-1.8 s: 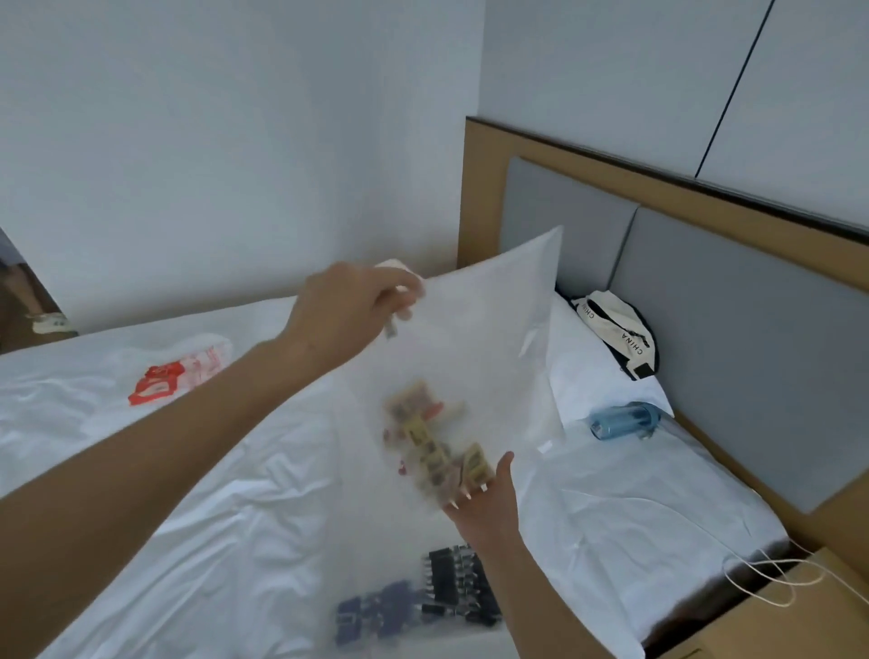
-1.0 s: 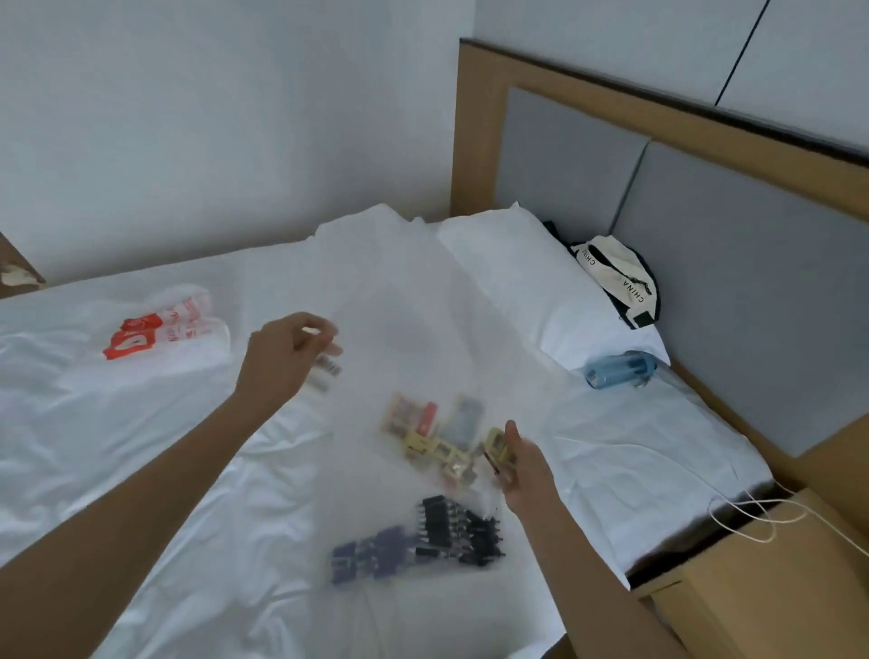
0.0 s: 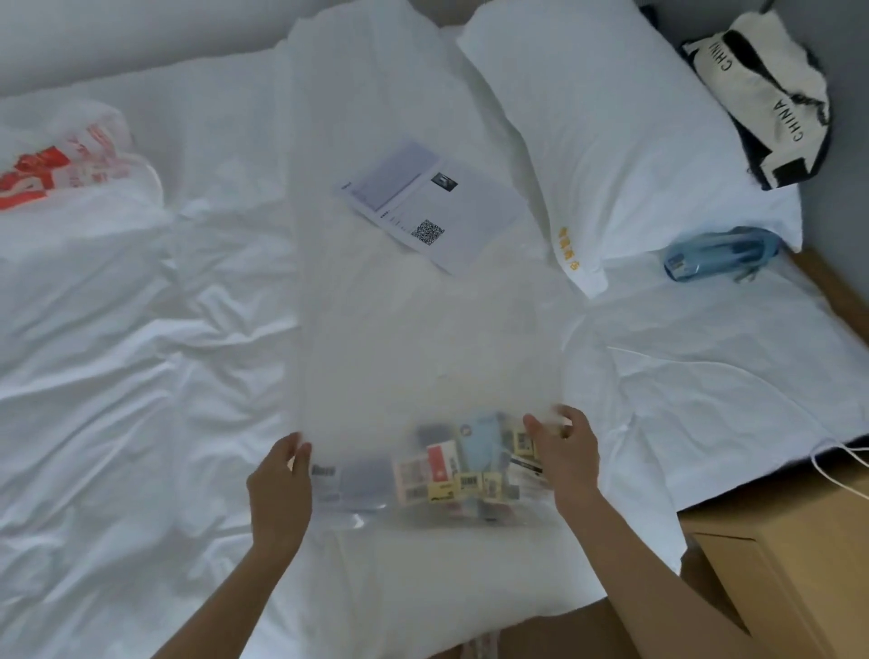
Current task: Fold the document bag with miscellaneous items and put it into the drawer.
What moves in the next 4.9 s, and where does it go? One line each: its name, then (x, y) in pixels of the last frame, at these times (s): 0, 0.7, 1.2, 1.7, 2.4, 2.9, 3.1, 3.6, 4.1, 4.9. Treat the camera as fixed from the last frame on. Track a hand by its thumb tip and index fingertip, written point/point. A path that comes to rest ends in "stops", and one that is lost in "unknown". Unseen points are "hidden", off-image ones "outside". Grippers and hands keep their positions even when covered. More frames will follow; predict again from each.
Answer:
clear document bag with yellow erasers: (434, 414) (454, 376) (472, 168) hidden hidden hidden hidden hidden hidden hidden
left hand: (304, 446)/(300, 440) (303, 331)/(318, 318) outside unknown
right hand: (527, 413)/(552, 406) (581, 403)/(585, 412) (647, 321)/(642, 337) (748, 389)/(668, 358) unknown

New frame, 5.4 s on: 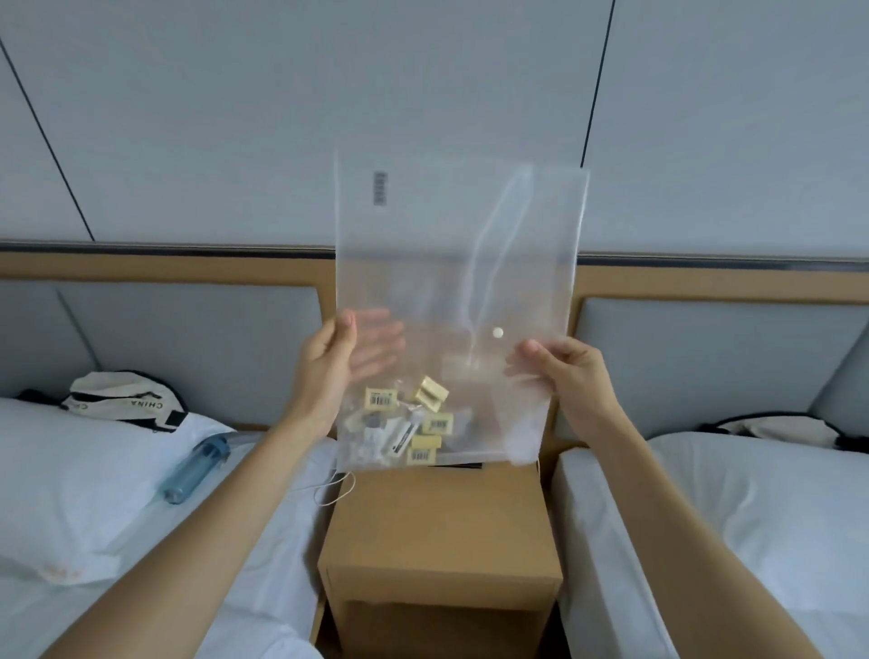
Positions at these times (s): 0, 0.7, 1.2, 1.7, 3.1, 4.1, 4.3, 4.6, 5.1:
clear document bag with yellow erasers: (455, 312) (461, 302) (441, 316) (462, 292) (492, 241) (463, 264) (478, 233) (476, 290) (479, 270)
left hand: (348, 316)/(382, 318) (346, 285)/(380, 297) (349, 302)/(376, 317) (359, 349)/(381, 356) (342, 299)/(372, 307) (336, 303)/(364, 310) (344, 276)/(376, 296) (368, 292)/(385, 323) (344, 298)/(373, 316)
right hand: (526, 345)/(517, 352) (512, 371)/(507, 373) (501, 367)/(494, 363) (516, 357)/(507, 355) (522, 335)/(514, 345) (500, 340)/(489, 349) (522, 355)/(505, 356) (495, 372)/(485, 367) (502, 371)/(495, 366)

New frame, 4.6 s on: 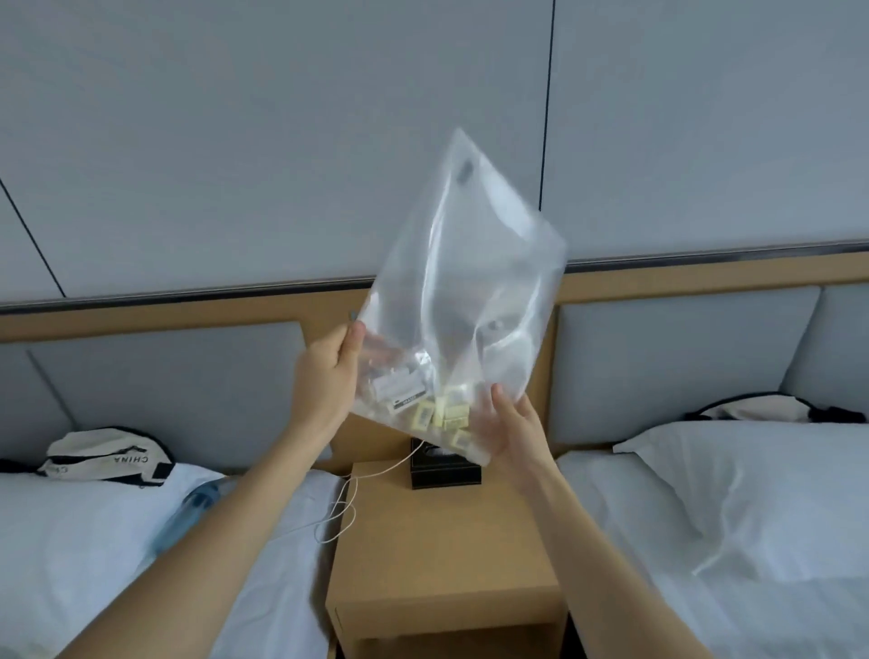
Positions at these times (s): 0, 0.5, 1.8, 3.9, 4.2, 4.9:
clear document bag with yellow erasers: (459, 306) (461, 288) (435, 375) hidden (472, 477) (477, 507)
left hand: (357, 318)/(377, 346) (337, 326)/(365, 341) (386, 422)/(389, 421) unknown
right hand: (486, 382)/(476, 379) (492, 380)/(485, 376) (498, 401)/(486, 387) unknown

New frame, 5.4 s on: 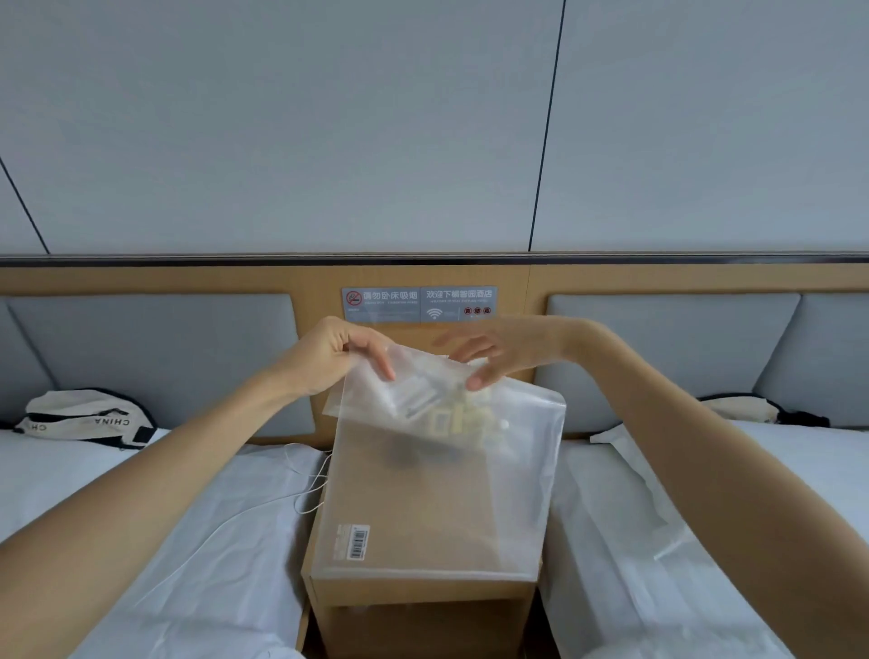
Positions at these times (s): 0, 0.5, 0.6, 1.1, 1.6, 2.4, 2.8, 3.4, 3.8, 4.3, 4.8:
clear document bag with yellow erasers: (441, 469) (440, 510) (433, 503) (438, 451) (417, 326) (436, 307) (432, 308) (423, 307) (411, 304) (396, 309) (368, 309)
left hand: (357, 364)/(396, 374) (359, 375)/(394, 391) (356, 372)/(390, 389) (322, 333)/(341, 303) (398, 352)/(384, 323) (422, 345)/(392, 295) (420, 352)/(394, 318) (417, 348)/(391, 319) (400, 349)/(374, 319) (386, 348)/(366, 325) (362, 338)/(341, 327)
right hand: (463, 391)/(432, 351) (459, 451)/(439, 448) (447, 449)/(440, 438) (439, 415)/(440, 388) (430, 313)/(453, 315) (405, 301)/(409, 294) (396, 304)/(402, 290) (393, 305)/(416, 286) (388, 313)/(434, 278) (400, 328)/(423, 327) (386, 367)/(393, 347)

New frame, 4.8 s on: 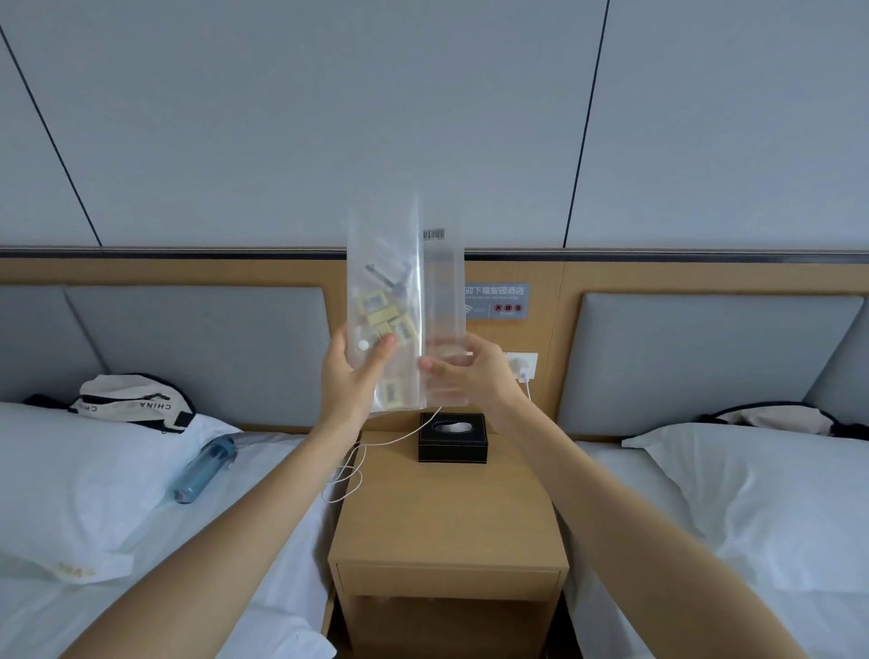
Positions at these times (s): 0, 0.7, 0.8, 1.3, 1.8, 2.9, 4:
clear document bag with yellow erasers: (403, 306) (397, 308) (392, 310) (396, 315) (412, 310) (507, 364) outside
left hand: (397, 335)/(375, 323) (410, 356)/(374, 322) (404, 356)/(369, 323) (419, 357)/(381, 327) (440, 362)/(399, 324) (503, 439)/(489, 393) outside
right hand: (420, 364)/(426, 344) (417, 365)/(431, 305) (411, 367)/(416, 313) (427, 383)/(432, 340) (425, 375)/(425, 349) (498, 335)/(492, 329) outside

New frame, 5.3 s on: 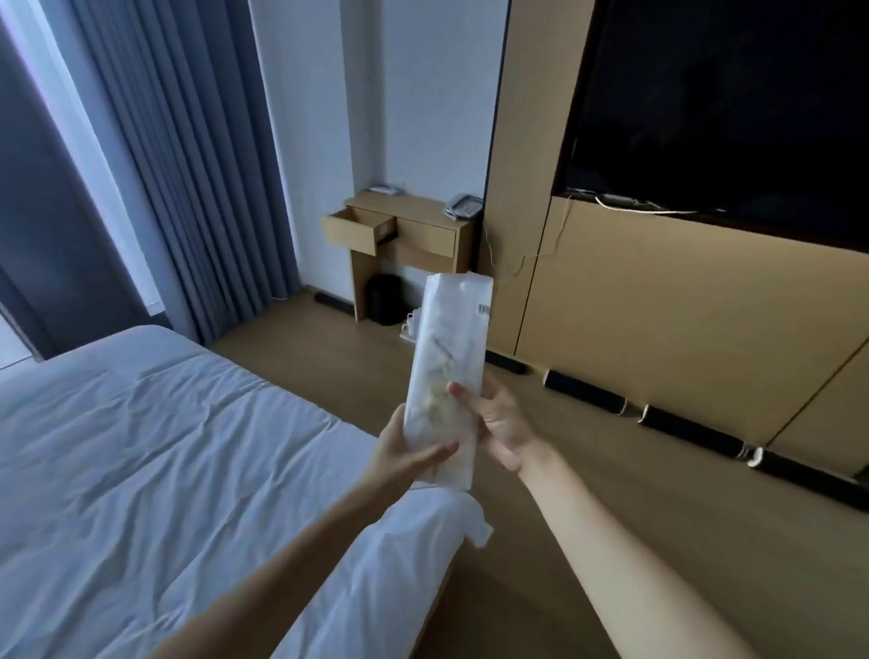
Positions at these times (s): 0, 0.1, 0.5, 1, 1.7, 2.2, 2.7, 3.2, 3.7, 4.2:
clear document bag with yellow erasers: (448, 380) (458, 354) (511, 311) (519, 255) (444, 208) (402, 202) (374, 194) (361, 179) (360, 172) (361, 162)
left hand: (455, 447)/(436, 410) (461, 414)/(444, 383) (518, 348)/(504, 331) (534, 276)/(514, 272) (456, 221)/(444, 220) (413, 207)/(402, 213) (374, 197)/(367, 198) (347, 164)/(336, 156) (348, 159)/(342, 150) (352, 160)/(350, 152)
right hand: (447, 388)/(442, 370) (453, 360)/(451, 348) (509, 318)/(509, 307) (519, 259)/(515, 254) (444, 208)/(442, 204) (401, 202)/(398, 203) (373, 193)/(372, 194) (360, 182)/(359, 176) (364, 175)/(360, 168) (369, 173)/(361, 159)

